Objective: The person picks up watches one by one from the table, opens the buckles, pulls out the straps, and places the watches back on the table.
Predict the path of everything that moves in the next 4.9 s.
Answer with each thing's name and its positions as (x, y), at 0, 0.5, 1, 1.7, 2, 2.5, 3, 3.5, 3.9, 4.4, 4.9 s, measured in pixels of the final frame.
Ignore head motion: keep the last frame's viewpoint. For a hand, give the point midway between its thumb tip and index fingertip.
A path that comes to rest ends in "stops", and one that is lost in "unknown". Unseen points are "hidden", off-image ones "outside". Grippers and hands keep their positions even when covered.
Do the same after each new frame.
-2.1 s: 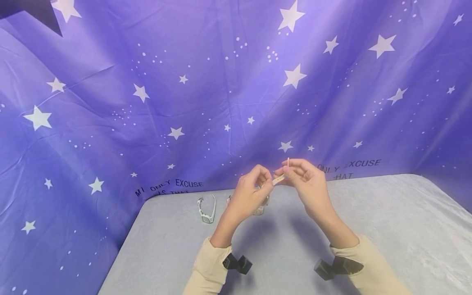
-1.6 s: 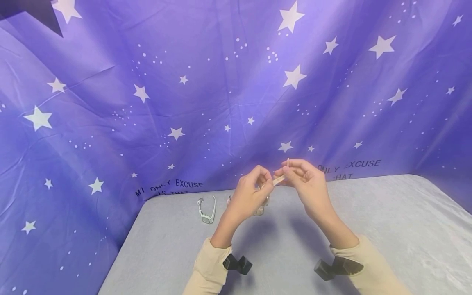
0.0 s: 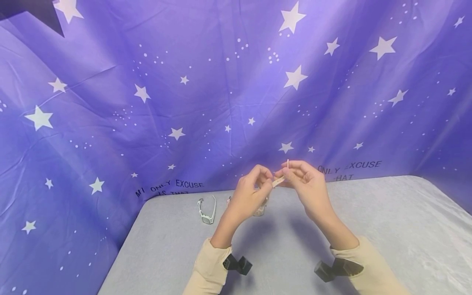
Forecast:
cream-strapped wristwatch: (277, 182) (277, 183) (277, 184) (276, 184) (274, 184) (270, 187) (270, 187) (268, 186) (268, 187) (270, 188) (271, 190)
right hand: (286, 169) (286, 170) (285, 170) (285, 170) (285, 170) (288, 168) (280, 177) (276, 183) stops

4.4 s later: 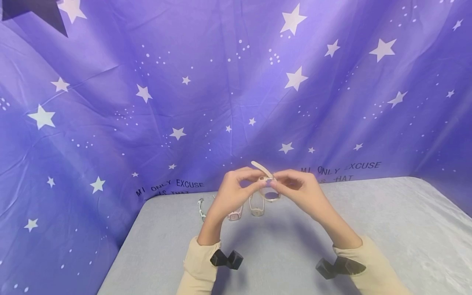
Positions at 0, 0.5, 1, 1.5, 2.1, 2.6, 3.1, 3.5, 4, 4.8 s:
cream-strapped wristwatch: (270, 188) (271, 189) (272, 189) (269, 188) (268, 188) (271, 191) (268, 190) (266, 187) (276, 188) (285, 192)
left hand: (271, 181) (269, 179) (270, 179) (266, 175) (267, 174) (271, 176) (264, 169) (259, 167) (266, 171) (276, 175)
right hand: (274, 183) (273, 183) (272, 181) (275, 182) (276, 181) (274, 184) (274, 190) (277, 187) (291, 170) (296, 174)

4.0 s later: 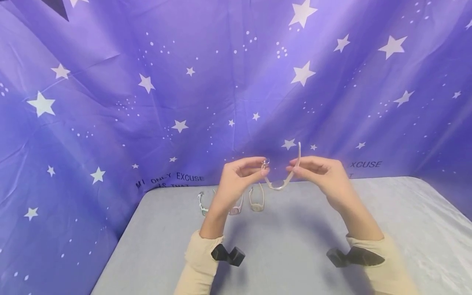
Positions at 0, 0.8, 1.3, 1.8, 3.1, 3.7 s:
cream-strapped wristwatch: (280, 184) (287, 188) (287, 199) (284, 203) stops
left hand: (270, 167) (279, 171) (281, 184) (276, 189) stops
right hand: (295, 167) (299, 171) (297, 188) (295, 193) stops

